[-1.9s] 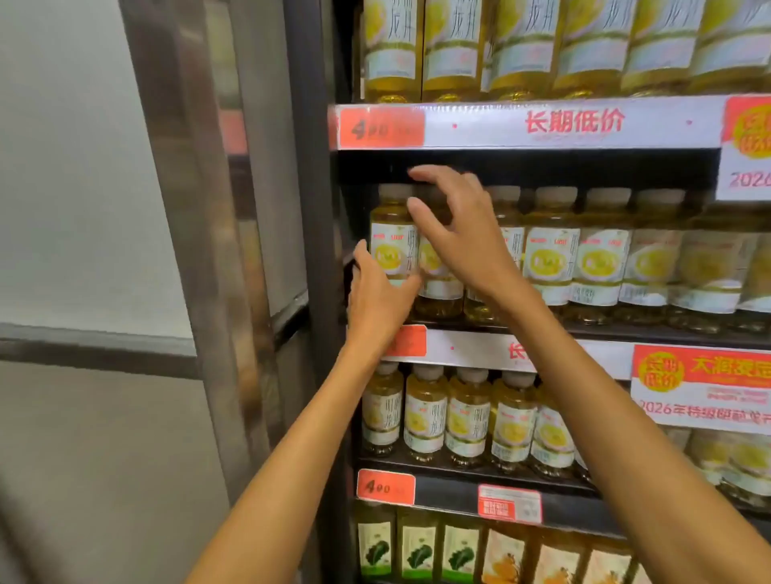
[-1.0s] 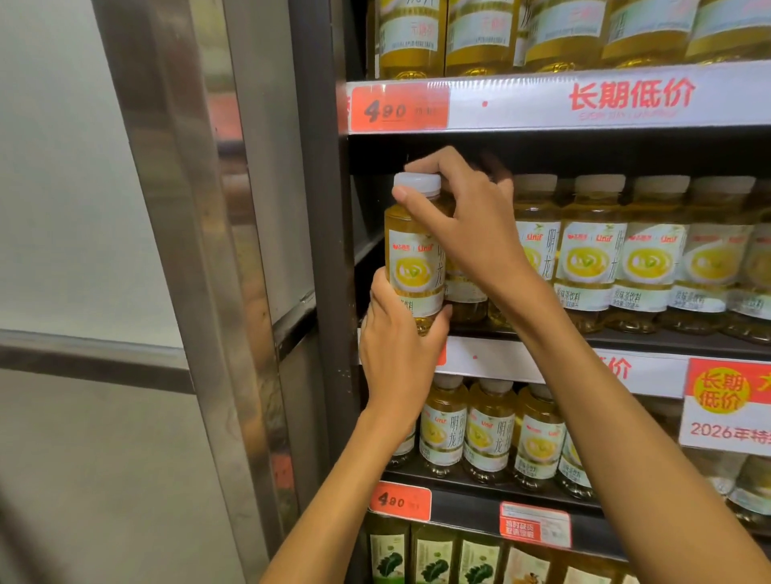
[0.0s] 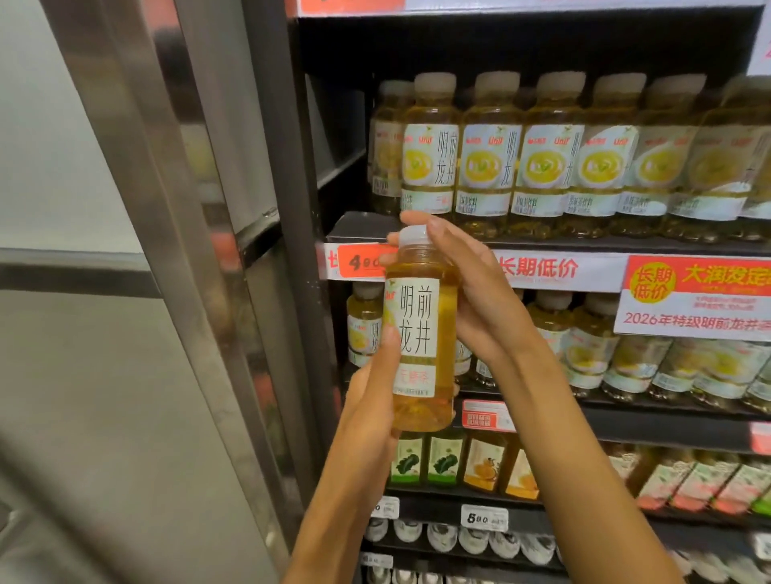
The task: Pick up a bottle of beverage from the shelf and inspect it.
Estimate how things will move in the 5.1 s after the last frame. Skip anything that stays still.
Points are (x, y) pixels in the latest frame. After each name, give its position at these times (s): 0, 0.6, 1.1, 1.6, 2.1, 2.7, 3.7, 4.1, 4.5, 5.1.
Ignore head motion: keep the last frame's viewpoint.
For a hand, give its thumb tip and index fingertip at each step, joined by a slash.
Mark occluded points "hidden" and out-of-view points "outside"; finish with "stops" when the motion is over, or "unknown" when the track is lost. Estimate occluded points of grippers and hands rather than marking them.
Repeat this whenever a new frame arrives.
yellow tea bottle with white cap: (420, 330) (423, 332) (425, 317) (432, 338) (439, 329) (439, 330) (435, 348) (429, 332) (421, 319) (461, 314)
left hand: (405, 328)/(425, 324) (392, 341)/(434, 340) (389, 329)/(419, 321) (392, 335)/(456, 347) (396, 336)/(468, 362) (415, 334)/(461, 342) (428, 372)/(492, 377) (458, 405)/(449, 349) (441, 391)/(406, 318) (479, 397)/(437, 321)
right hand: (424, 224)/(397, 214) (422, 226)/(403, 220) (430, 198)/(408, 216) (430, 210)/(412, 228) (440, 215)/(413, 213) (448, 216)/(414, 218) (432, 255)/(406, 254) (441, 248)/(411, 231) (444, 274)/(421, 220) (500, 231)/(452, 205)

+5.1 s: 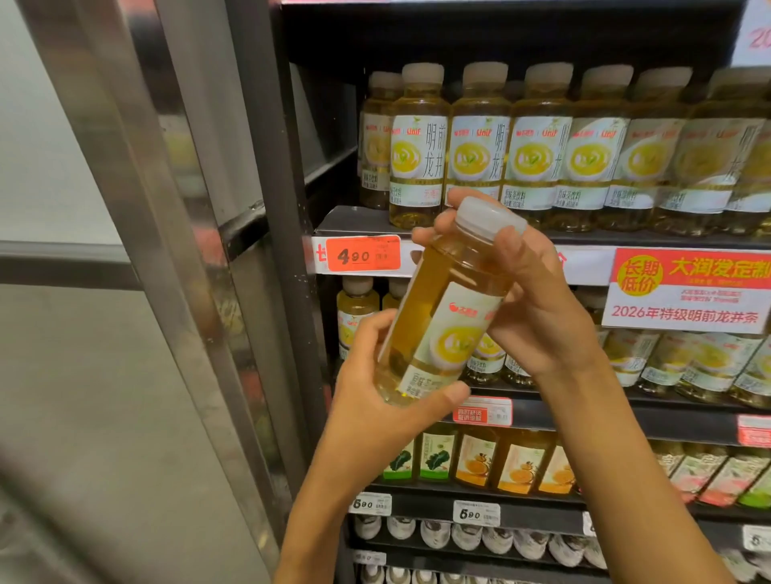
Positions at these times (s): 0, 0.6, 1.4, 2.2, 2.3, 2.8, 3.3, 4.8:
yellow tea bottle with white cap: (447, 306) (455, 307) (408, 174) (369, 151) (368, 151) stops
yellow tea bottle with white cap: (418, 147) (418, 147) (418, 147) (418, 147) (418, 147) (418, 147) (418, 147) (440, 370)
left hand: (465, 389)/(425, 314) (417, 332)/(447, 330) (424, 243)/(386, 193) (389, 201)/(346, 161) (387, 199)/(337, 158) (375, 197)/(338, 166) (381, 211)/(347, 163) (418, 372)/(457, 365)
right hand: (484, 220)/(438, 195) (481, 203)/(441, 195) (430, 84)/(416, 41) (382, 73)/(375, 50) (376, 72)/(374, 50) (371, 68)/(372, 68) (402, 73)/(418, 63) (455, 279)/(432, 270)

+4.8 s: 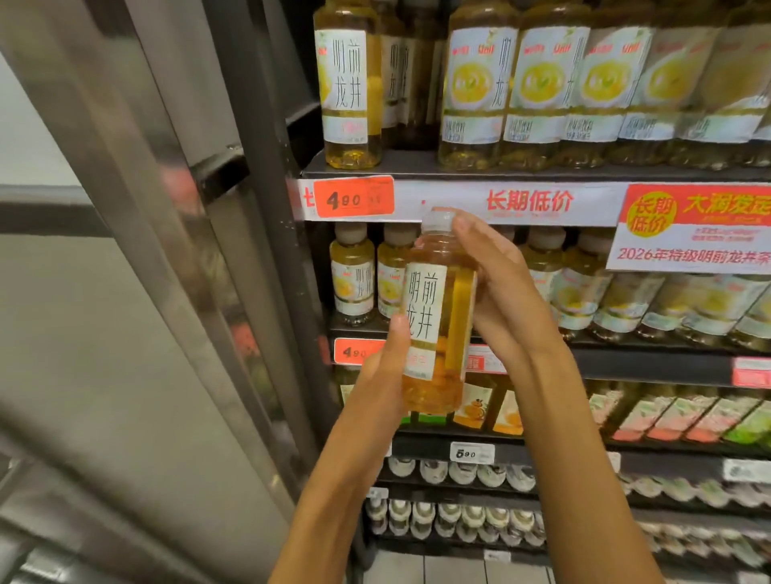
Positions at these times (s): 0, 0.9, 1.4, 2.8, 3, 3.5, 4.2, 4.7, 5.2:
yellow tea bottle with white cap: (435, 315) (455, 368) (448, 367) (442, 107) (424, 71) (419, 75) stops
left hand: (411, 317)/(453, 310) (415, 349)/(479, 376) (422, 345)/(489, 399) (454, 179)/(404, 128) (441, 143)/(390, 103) (440, 136)/(387, 110) (432, 147)/(377, 113) (432, 153)/(381, 124) (433, 163)/(389, 114)
right hand: (452, 219)/(427, 210) (490, 262)/(452, 250) (485, 258)/(448, 238) outside outside outside outside outside outside

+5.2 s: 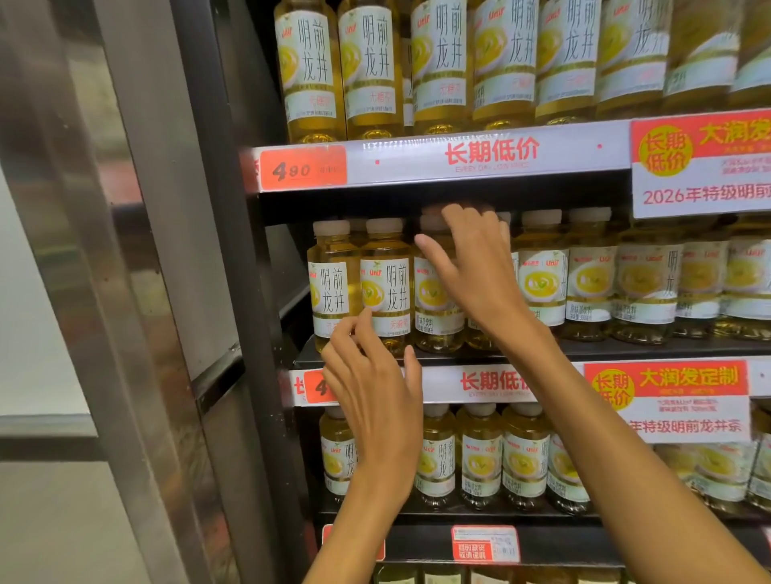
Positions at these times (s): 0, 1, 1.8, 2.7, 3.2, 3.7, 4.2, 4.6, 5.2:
yellow tea bottle with white cap: (438, 284) (501, 380) (521, 572) outside outside (505, 576) outside outside outside
left hand: (409, 351)/(369, 316) (508, 432)/(504, 393) (482, 534)/(546, 567) (496, 557)/(548, 574) (484, 546)/outside (480, 535)/outside (493, 552)/outside (514, 553)/outside (570, 581)/outside
right hand: (421, 234)/(434, 224) (519, 268)/(488, 264) (532, 446)/(495, 428) (535, 465)/(510, 452) (524, 454)/(488, 454) (525, 445)/(482, 448) (521, 458)/(492, 457) (527, 457)/(487, 476) (535, 470)/(499, 478)

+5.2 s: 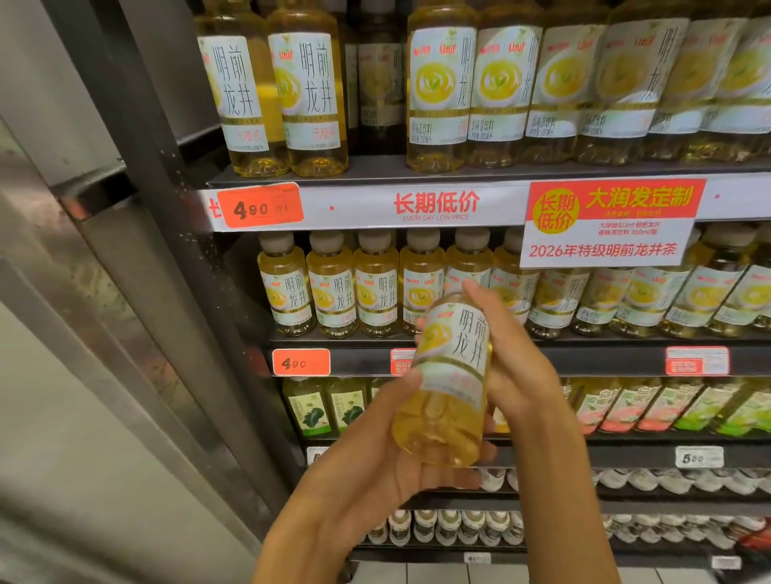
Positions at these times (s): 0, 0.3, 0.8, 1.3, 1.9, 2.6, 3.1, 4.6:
yellow tea bottle with white cap: (447, 378) (450, 369) (415, 343) (428, 325) (425, 341) (414, 353) (418, 327) (373, 83)
left hand: (443, 350)/(507, 372) (462, 424)/(463, 391) (442, 396)/(414, 327) (444, 399)/(428, 332) (379, 343)/(448, 364) (384, 336)/(454, 370) (409, 339)/(437, 331) (394, 141)/(349, 103)
right hand: (456, 284)/(426, 299) (446, 282)/(448, 264) (409, 370)/(410, 274) (421, 346)/(425, 247) (483, 250)/(446, 231) (441, 252)/(408, 240) (445, 237)/(417, 224) outside

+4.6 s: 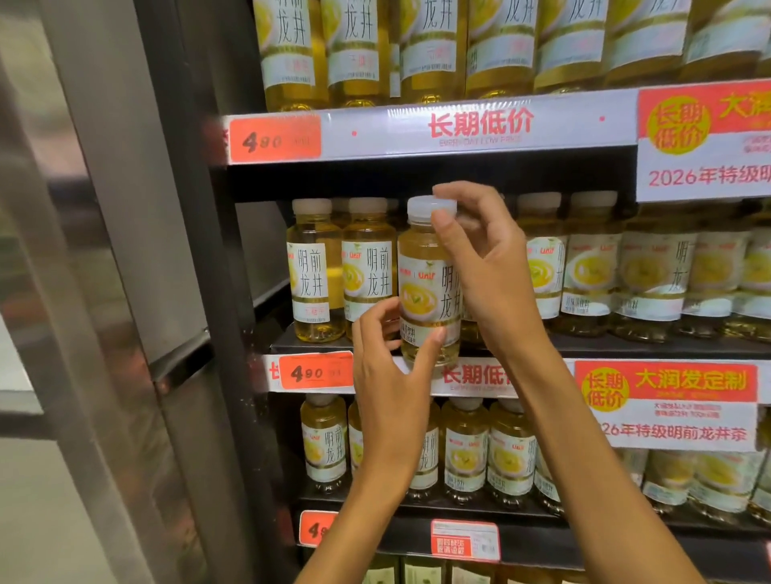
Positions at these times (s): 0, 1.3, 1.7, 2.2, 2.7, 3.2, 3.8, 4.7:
yellow tea bottle with white cap: (429, 284) (425, 267) stops
yellow tea bottle with white cap: (478, 275) (478, 275) (496, 266) (526, 316) (498, 451) (501, 546) (571, 576) (609, 542)
left hand: (445, 326)/(406, 295) (440, 331)/(421, 295) (485, 346)/(453, 301) (532, 386)/(497, 313) (492, 514)/(497, 473) (449, 535)/(513, 544) (526, 545)/(594, 572) (590, 536)/(597, 514)
right hand: (435, 215)/(436, 188) (443, 225)/(472, 206) (486, 232)/(508, 173) (582, 238)/(548, 209) (517, 350)/(485, 331) (519, 433)/(490, 410) (563, 443)/(535, 436) (600, 418)/(586, 411)

